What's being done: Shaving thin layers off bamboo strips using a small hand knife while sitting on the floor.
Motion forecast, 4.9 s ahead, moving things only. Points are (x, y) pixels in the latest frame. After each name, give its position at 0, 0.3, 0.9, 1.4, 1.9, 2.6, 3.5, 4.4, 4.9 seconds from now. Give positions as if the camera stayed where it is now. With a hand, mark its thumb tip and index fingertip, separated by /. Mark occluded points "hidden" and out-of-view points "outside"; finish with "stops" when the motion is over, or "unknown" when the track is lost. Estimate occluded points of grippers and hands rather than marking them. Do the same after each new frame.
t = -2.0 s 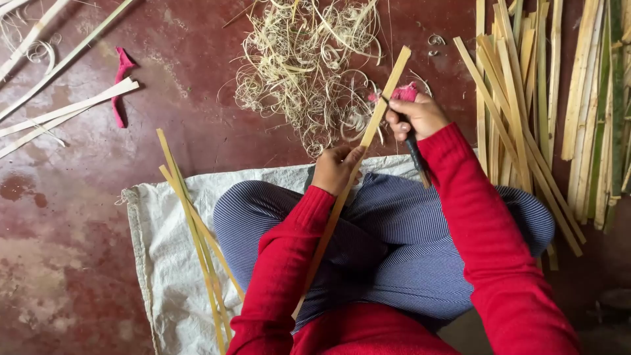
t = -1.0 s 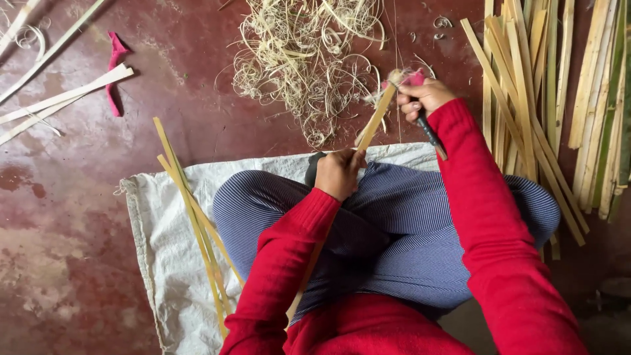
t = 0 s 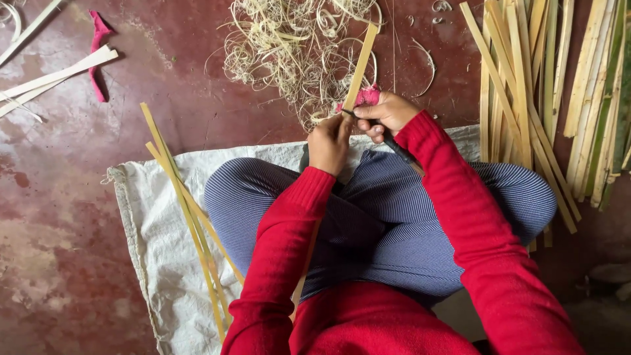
thin bamboo strip: (331, 170) (338, 177) (332, 177) (330, 171) (327, 180) (319, 204) (324, 175) (332, 169) (324, 148)
small black-handled knife: (385, 138) (412, 112) (403, 132) (383, 145) (384, 140) (408, 114) (380, 143) (400, 126) (404, 138)
left hand: (350, 122)/(351, 126) (358, 136)/(365, 142) (346, 125)/(345, 121) (350, 125)/(350, 124) (350, 125)/(354, 136) (352, 143)/(355, 156) (344, 131)/(342, 133) (357, 123)/(340, 117) (338, 108)/(335, 101)
right hand: (354, 109)/(358, 110) (389, 76)/(394, 77) (378, 90)/(377, 92) (354, 120)/(351, 112) (354, 116)/(358, 114) (383, 83)/(386, 82) (349, 117)/(355, 118) (401, 56)/(377, 89) (397, 66)/(354, 103)

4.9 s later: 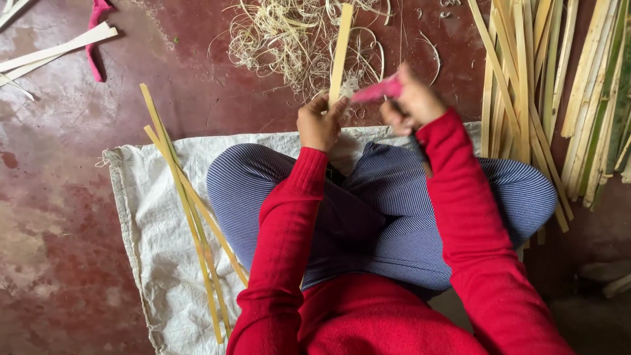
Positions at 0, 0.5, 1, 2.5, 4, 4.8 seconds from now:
thin bamboo strip: (326, 143) (336, 159) (326, 179) (346, 161) (373, 125) (351, 117)
small black-handled knife: (410, 135) (397, 122) (398, 123) (414, 115) (442, 89) (390, 128)
left hand: (343, 102)/(339, 96) (356, 114)/(357, 113) (356, 113)/(360, 115) (362, 128)/(360, 128) (362, 147)/(361, 155) (350, 128)/(346, 135)
right hand: (407, 62)/(362, 98) (376, 90)/(379, 88) (373, 92)/(377, 84) (395, 80)/(401, 83) (455, 35)/(459, 32) (360, 100)/(370, 102)

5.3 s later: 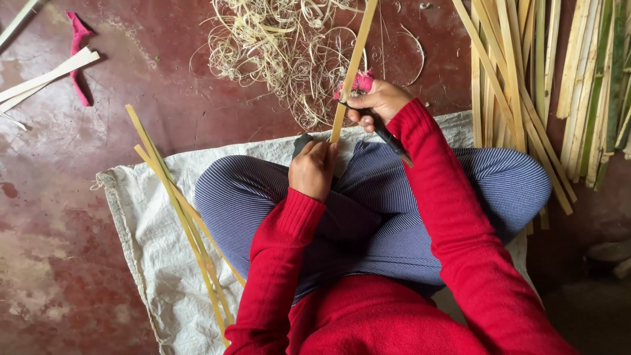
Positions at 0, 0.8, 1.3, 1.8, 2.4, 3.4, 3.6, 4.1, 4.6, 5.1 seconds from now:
thin bamboo strip: (338, 123) (341, 139) (345, 143) (329, 159) (329, 159) (324, 189) (319, 201) (328, 163) (349, 123) (341, 111)
small black-handled knife: (379, 126) (388, 116) (393, 115) (383, 122) (378, 133) (393, 118) (411, 100) (387, 127) (393, 105) (404, 112)
left hand: (335, 145)/(332, 152) (335, 168)/(329, 170) (337, 176)/(330, 182) (342, 126)/(342, 120) (344, 117)/(339, 115) (341, 150)/(336, 147) (337, 163)/(334, 162) (337, 135)/(339, 128) (345, 143)/(342, 142) (339, 129)/(335, 123)
right hand: (345, 99)/(353, 102) (363, 83)/(352, 75) (369, 77)/(360, 76) (360, 82)/(358, 80) (346, 98)/(348, 99) (373, 82)/(372, 77) (405, 57)/(405, 62) (372, 73)/(362, 76) (392, 59)/(411, 44) (413, 64)/(428, 51)

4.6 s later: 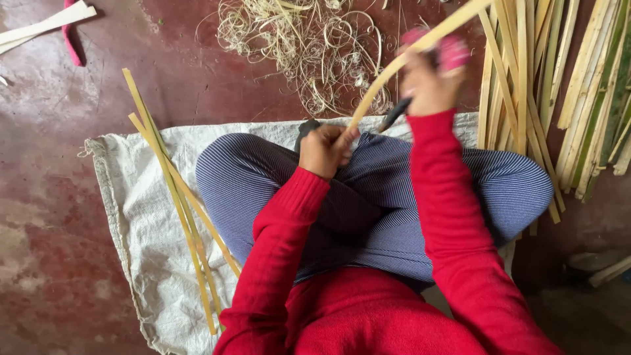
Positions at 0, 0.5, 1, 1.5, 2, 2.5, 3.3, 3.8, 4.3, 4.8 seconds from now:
thin bamboo strip: (360, 113) (356, 99) (371, 111) (368, 117) (346, 115) (342, 112) (343, 125) (342, 105) (331, 78) (338, 53)
small black-handled knife: (407, 99) (422, 104) (410, 104) (406, 108) (400, 126) (380, 139) (387, 132) (388, 105) (384, 54) (388, 69)
left hand: (354, 133)/(350, 133) (350, 118)/(346, 112) (341, 78)/(319, 51) (319, 59)/(307, 40) (346, 120)/(351, 118) (340, 115)/(340, 109) (349, 115)/(343, 129) (344, 100)/(337, 112) (330, 92)/(332, 94) (338, 66)/(337, 65)
right hand: (411, 51)/(432, 37) (436, 56)/(455, 43) (397, 59)/(398, 53) (388, 65)/(389, 59) (382, 84)/(372, 75) (347, 110)/(352, 104) (353, 100)/(365, 105) (363, 71)/(361, 68) (358, 20)/(356, 17) (357, 35)/(351, 32)

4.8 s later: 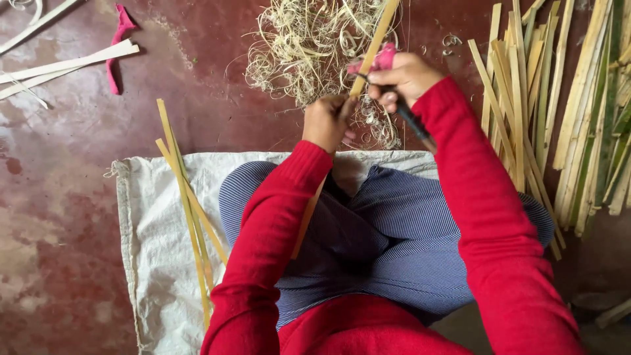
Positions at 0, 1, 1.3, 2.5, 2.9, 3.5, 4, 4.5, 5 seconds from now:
thin bamboo strip: (355, 91) (358, 111) (366, 129) (371, 112) (358, 117) (345, 88) (438, 59) (260, 46) (351, 70)
small black-handled knife: (399, 106) (411, 89) (444, 69) (430, 74) (422, 103) (409, 143) (504, 111) (430, 155) (418, 101)
left hand: (354, 101)/(353, 101) (356, 117)/(357, 119) (362, 135)/(362, 136) (368, 124)/(370, 123) (359, 121)/(362, 118) (355, 78)/(357, 79) (268, 48)/(273, 39) (251, 47)/(256, 25) (352, 80)/(359, 77)
right hand: (373, 77)/(368, 74) (386, 52)/(379, 47) (423, 29)/(410, 23) (424, 21)/(439, 8) unknown

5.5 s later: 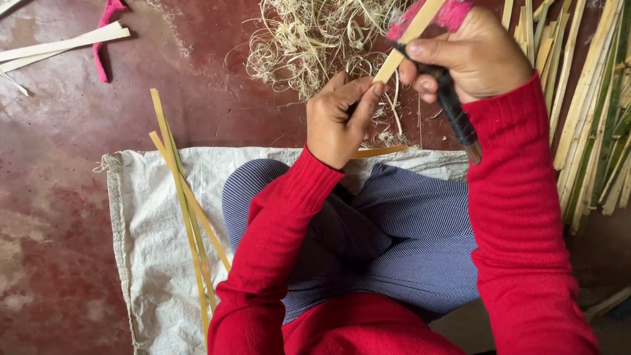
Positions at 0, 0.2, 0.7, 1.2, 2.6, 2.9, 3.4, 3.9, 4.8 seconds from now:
thin bamboo strip: (383, 77) (385, 80) (384, 85) (383, 88) (422, 56) (443, 38) (399, 73) (335, 101) (332, 115)
small black-handled knife: (446, 96) (455, 92) (444, 110) (443, 95) (468, 100) (493, 81) (466, 92) (397, 142) (377, 147)
left hand: (382, 89)/(382, 83) (384, 91)/(383, 86) (381, 94)/(381, 92) (379, 95)/(379, 94) (217, 52)/(202, 30) (200, 54)/(191, 42) (350, 93)/(347, 69) (335, 115)/(335, 97) (342, 118)/(334, 116)
right hand: (413, 50)/(402, 31) (425, 44)/(419, 28) (421, 64)/(409, 49) (419, 48)/(414, 40) (503, 38)/(497, 33) (533, 17)/(529, 16) (472, 24)/(480, 2) (374, 101)/(375, 96) (345, 116)/(345, 117)

